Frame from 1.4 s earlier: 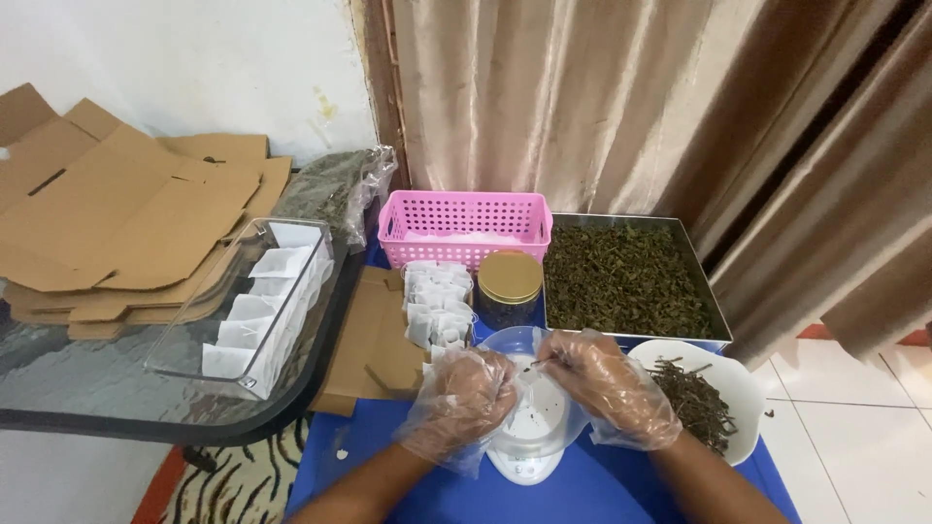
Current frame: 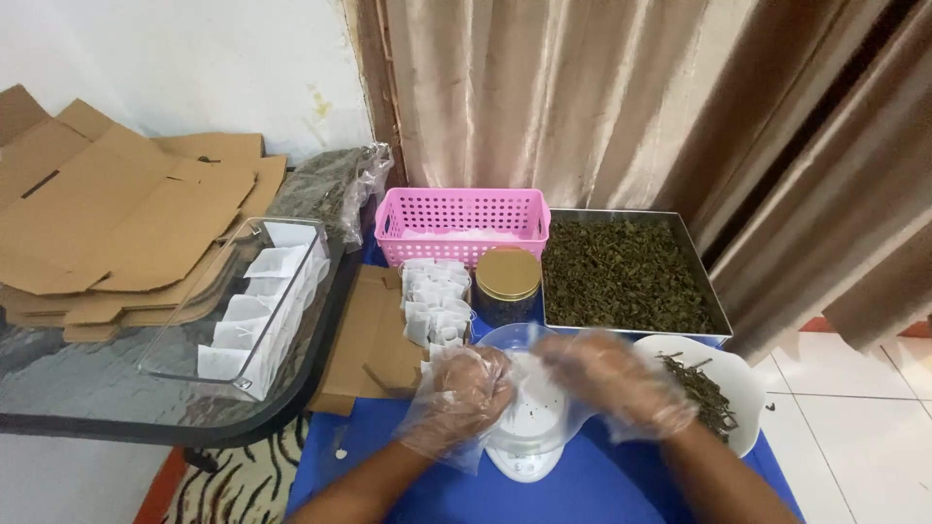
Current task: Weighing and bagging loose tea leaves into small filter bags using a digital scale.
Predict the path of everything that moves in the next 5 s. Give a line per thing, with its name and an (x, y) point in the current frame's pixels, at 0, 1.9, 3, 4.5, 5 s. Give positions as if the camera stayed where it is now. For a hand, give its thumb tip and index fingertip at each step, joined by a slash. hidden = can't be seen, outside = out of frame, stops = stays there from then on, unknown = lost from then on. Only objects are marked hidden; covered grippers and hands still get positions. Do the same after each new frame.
left hand: (513, 381)/(503, 363) (528, 400)/(524, 350) (514, 401)/(512, 382) (495, 368)/(497, 368) (492, 372)/(494, 367)
right hand: (554, 350)/(539, 362) (537, 374)/(532, 387) (537, 391)/(545, 395) (551, 359)/(546, 376) (540, 361)/(544, 375)

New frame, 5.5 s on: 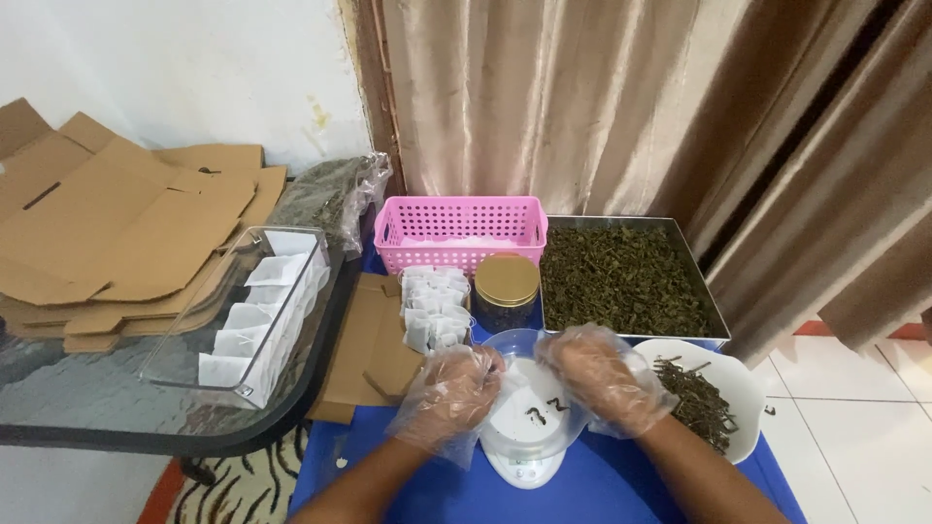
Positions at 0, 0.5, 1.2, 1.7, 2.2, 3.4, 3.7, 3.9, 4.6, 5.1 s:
right hand: (612, 349)/(576, 358) (562, 363)/(551, 370) (584, 352)/(552, 370) (592, 370)/(561, 367) (560, 351)/(581, 400) (530, 358)/(520, 358) (528, 367)/(521, 370) (532, 364)/(521, 359) (566, 415)/(534, 361) (544, 396)/(535, 384)

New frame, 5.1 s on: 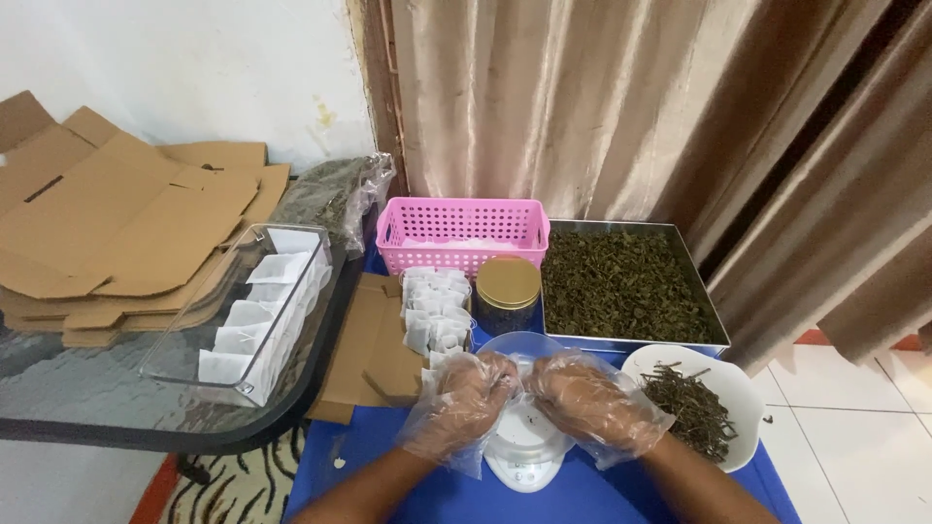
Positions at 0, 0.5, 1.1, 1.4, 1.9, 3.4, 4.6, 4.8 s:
left hand: (509, 384)/(490, 360) (506, 371)/(508, 371) (503, 375)/(504, 366) (505, 380)/(508, 372) (505, 377)/(504, 367) (509, 376)/(512, 377) stops
right hand: (547, 397)/(537, 385) (647, 292)/(657, 310) (631, 318)/(608, 293) (603, 428)/(568, 351) (591, 392)/(563, 361) (660, 288)/(660, 303) (667, 273)/(668, 302) (662, 282)/(659, 299)

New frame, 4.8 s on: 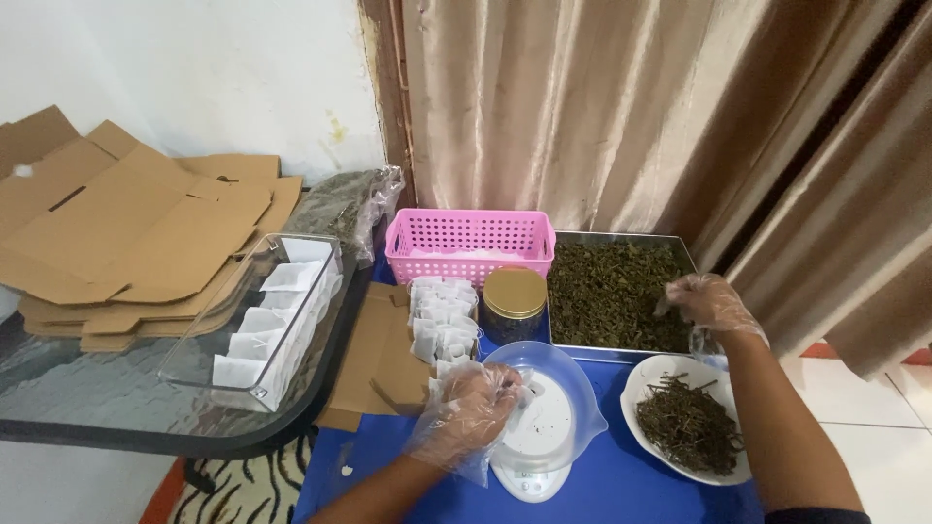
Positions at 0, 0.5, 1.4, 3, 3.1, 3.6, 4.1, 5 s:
left hand: (514, 383)/(519, 389) (513, 383)/(519, 386) (515, 384)/(518, 387) (511, 380)/(510, 370) (512, 379)/(509, 370) (513, 383)/(508, 372) (512, 385)/(509, 372) (502, 416)/(512, 384)
right hand: (666, 292)/(663, 309) (669, 295)/(657, 289) (669, 287)/(663, 292) (652, 278)/(644, 279) (657, 274)/(660, 283) (659, 289)/(660, 289) (581, 323)/(577, 318) (588, 394)/(565, 369)

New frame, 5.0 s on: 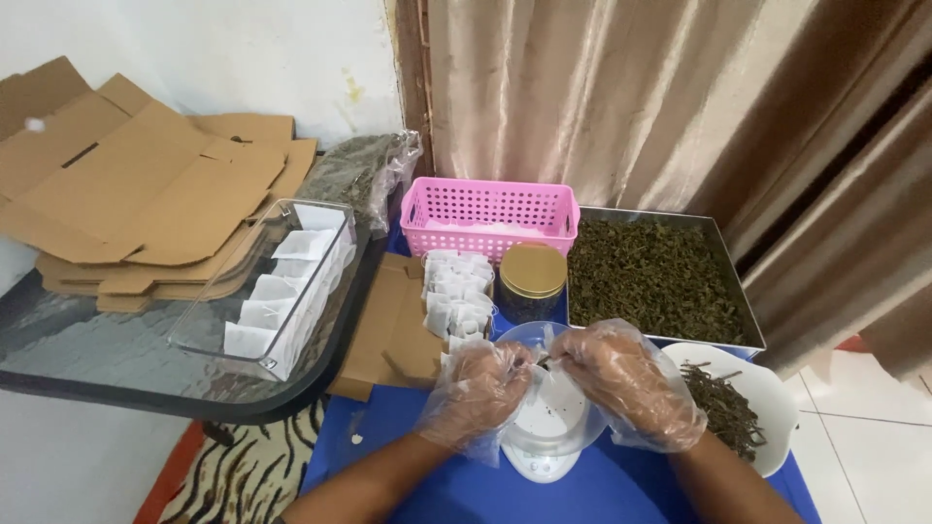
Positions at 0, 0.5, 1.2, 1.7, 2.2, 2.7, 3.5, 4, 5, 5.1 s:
pinch of dried tea leaves: hidden hidden hidden (705, 290) (707, 278) (553, 362) (545, 369) stops
left hand: (517, 398)/(529, 366) (513, 387)/(526, 362) (527, 370)/(525, 360) stops
right hand: (610, 383)/(587, 355) (558, 376)/(545, 355) (670, 340)/(632, 306) (695, 284)/(701, 297) (705, 274)/(700, 272) (566, 357)/(558, 358) (556, 367)/(548, 362) (556, 370)/(554, 374) (561, 385)/(547, 365) (562, 367)/(552, 363)

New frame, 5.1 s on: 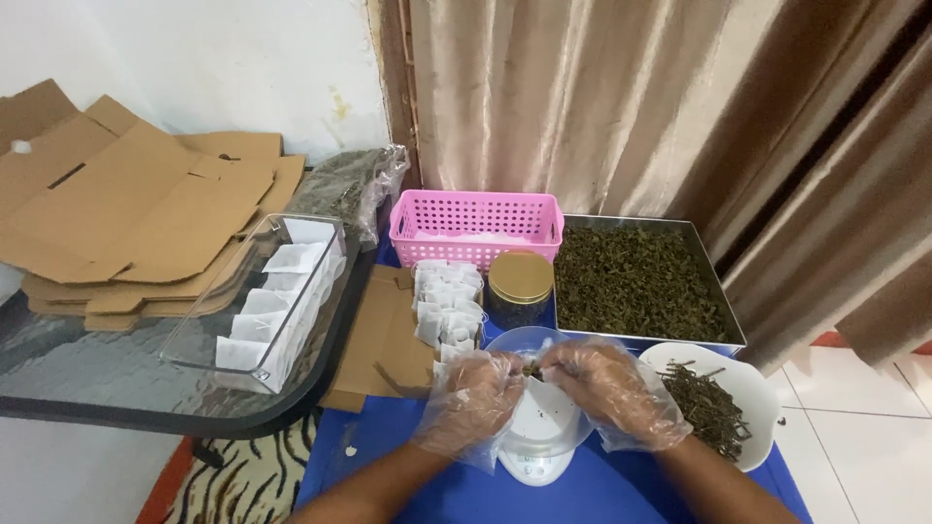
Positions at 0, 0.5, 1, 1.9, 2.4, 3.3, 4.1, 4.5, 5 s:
left hand: (519, 377)/(517, 367) (518, 375)/(516, 372) (521, 371)/(519, 374) (517, 376)/(513, 382) (516, 376)/(518, 367) (519, 384)/(492, 364) (511, 392)/(509, 367) (516, 384)/(520, 371) (498, 350)/(503, 346)
right hand: (549, 368)/(539, 365) (556, 373)/(545, 363) (556, 373)/(548, 348) (557, 363)/(553, 364) (555, 368)/(547, 371) (570, 382)/(552, 372) (583, 402)/(561, 362) (576, 404)/(559, 364) (589, 398)/(578, 365)

